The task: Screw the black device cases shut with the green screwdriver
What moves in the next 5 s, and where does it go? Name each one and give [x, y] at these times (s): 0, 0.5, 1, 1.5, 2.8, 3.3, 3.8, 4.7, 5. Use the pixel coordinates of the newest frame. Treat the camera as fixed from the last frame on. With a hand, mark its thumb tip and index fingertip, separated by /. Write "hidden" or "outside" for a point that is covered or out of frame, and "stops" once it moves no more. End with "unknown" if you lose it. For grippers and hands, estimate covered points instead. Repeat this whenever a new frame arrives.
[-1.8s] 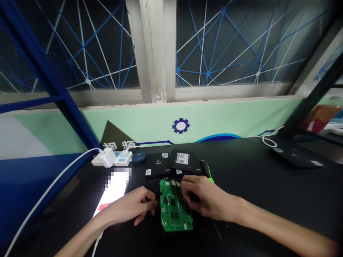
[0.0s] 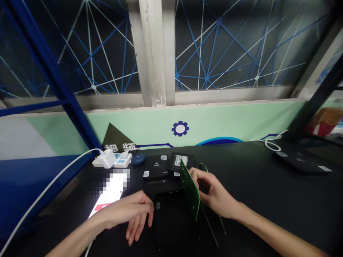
green circuit board: [190, 190] [185, 198] [178, 209] [175, 213] stops
left hand: [153, 211]/[148, 228] [148, 213]/[148, 226] [150, 213]/[149, 227] [152, 212]/[150, 225] [160, 210]/[150, 229] [157, 209]/[150, 226] stops
right hand: [191, 187]/[204, 191] [190, 196]/[199, 199] [192, 203]/[193, 206] [193, 207]/[191, 205] [193, 207]/[195, 208] [192, 205]/[194, 207] [189, 195]/[186, 193] [180, 176]/[175, 154] [181, 178]/[178, 158]

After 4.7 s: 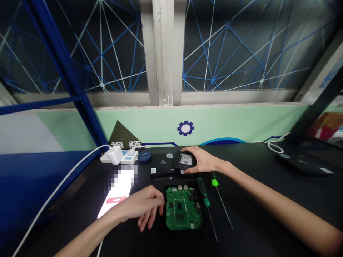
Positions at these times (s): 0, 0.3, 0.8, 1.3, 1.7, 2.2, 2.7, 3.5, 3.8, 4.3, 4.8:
black case cover with white label: [187, 161] [187, 162] [187, 202] [183, 204] [183, 202] [183, 205] [182, 203] stops
left hand: [165, 203]/[160, 217] [165, 203]/[159, 217] [162, 204]/[159, 216] [162, 204]/[159, 214] [159, 204]/[158, 214] [162, 202]/[158, 214] [164, 197]/[158, 212] [170, 203]/[155, 221] [169, 204]/[155, 221] [169, 200]/[153, 217] [166, 190]/[147, 194]
right hand: [187, 173]/[182, 152] [189, 175]/[185, 156] [197, 230]/[185, 192] [191, 238]/[184, 199] [189, 233]/[183, 196] [189, 238]/[183, 200] [186, 231]/[174, 183] [183, 219]/[170, 188] unknown

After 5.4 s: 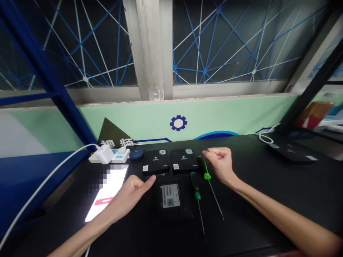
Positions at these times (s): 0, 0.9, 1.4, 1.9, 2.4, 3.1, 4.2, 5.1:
bright green and black screwdriver: [207, 176] [210, 173] [206, 146] [186, 161] [185, 162] [189, 159] [192, 157] [189, 164]
left hand: [156, 177]/[131, 194] [154, 184]/[134, 193] [155, 186]/[138, 191] [157, 187]/[141, 195] [159, 188]/[141, 195] [158, 189]/[141, 197] [158, 189]/[141, 196] [158, 197]/[164, 193]
right hand: [204, 152]/[222, 161] [203, 166]/[211, 161] [212, 140]/[218, 129] [193, 153]/[194, 152] [191, 154]/[192, 153] [195, 149]/[195, 150] [199, 146]/[199, 147] [192, 150]/[194, 153]

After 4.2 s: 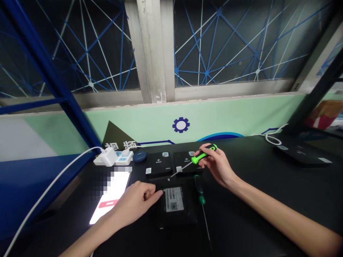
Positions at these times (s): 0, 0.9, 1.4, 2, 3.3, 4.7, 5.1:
bright green and black screwdriver: [195, 160] [193, 167] [193, 167] [191, 164] [189, 166] stops
left hand: [162, 192]/[144, 199] [161, 201]/[168, 196] [162, 198]/[170, 196] [162, 204]/[172, 203] [159, 192]/[163, 196] [157, 188]/[162, 185] [157, 189]/[163, 191]
right hand: [203, 148]/[203, 150] [196, 152]/[197, 156] [196, 151]/[197, 155] [199, 152]/[199, 154] [197, 154]/[197, 155] [196, 153]/[197, 155] [194, 154]/[195, 156]

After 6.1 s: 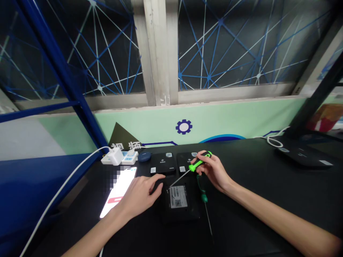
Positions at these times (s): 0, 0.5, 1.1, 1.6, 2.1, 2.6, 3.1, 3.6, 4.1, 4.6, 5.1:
bright green and black screwdriver: [192, 168] [200, 164] [209, 161] [209, 162] [210, 163] [210, 164] [209, 165] [210, 163] [209, 164] [201, 169] [200, 173]
left hand: [161, 183]/[165, 178] [165, 188]/[167, 180] [166, 189]/[166, 180] [166, 189]/[166, 180] [166, 189]/[166, 181] [166, 189]/[166, 180] [166, 189]/[167, 181] [167, 189]/[166, 181] [166, 189]/[166, 181] [166, 188]/[165, 181] [168, 193]/[166, 183]
right hand: [199, 155]/[199, 157] [208, 147]/[206, 153] [216, 141]/[215, 148] [213, 143]/[217, 151] [217, 145]/[219, 152] [216, 147]/[218, 154] [214, 148]/[218, 156] [214, 145]/[217, 153] [212, 144]/[216, 152] [205, 148]/[206, 157] [202, 151]/[204, 162]

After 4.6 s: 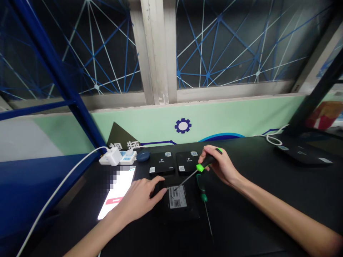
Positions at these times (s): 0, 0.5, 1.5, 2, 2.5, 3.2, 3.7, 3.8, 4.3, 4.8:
bright green and black screwdriver: [200, 168] [199, 173] [206, 174] [203, 170] [199, 167] [190, 161] [185, 161] [186, 160] [185, 160] [184, 162]
left hand: [165, 188]/[164, 181] [167, 193]/[165, 183] [167, 193]/[165, 183] [169, 198]/[156, 195] [167, 191]/[167, 182] [165, 184]/[164, 182] [165, 185]/[163, 182] [165, 185]/[163, 182] [166, 183]/[165, 180] [165, 178]/[165, 180]
right hand: [204, 147]/[205, 156] [202, 150]/[204, 161] [205, 153]/[211, 162] [205, 149]/[209, 159] [206, 149]/[208, 159] [180, 139]/[191, 150] [176, 155]/[182, 159] [177, 162]/[180, 162] [182, 167]/[177, 167] [181, 170]/[180, 174]

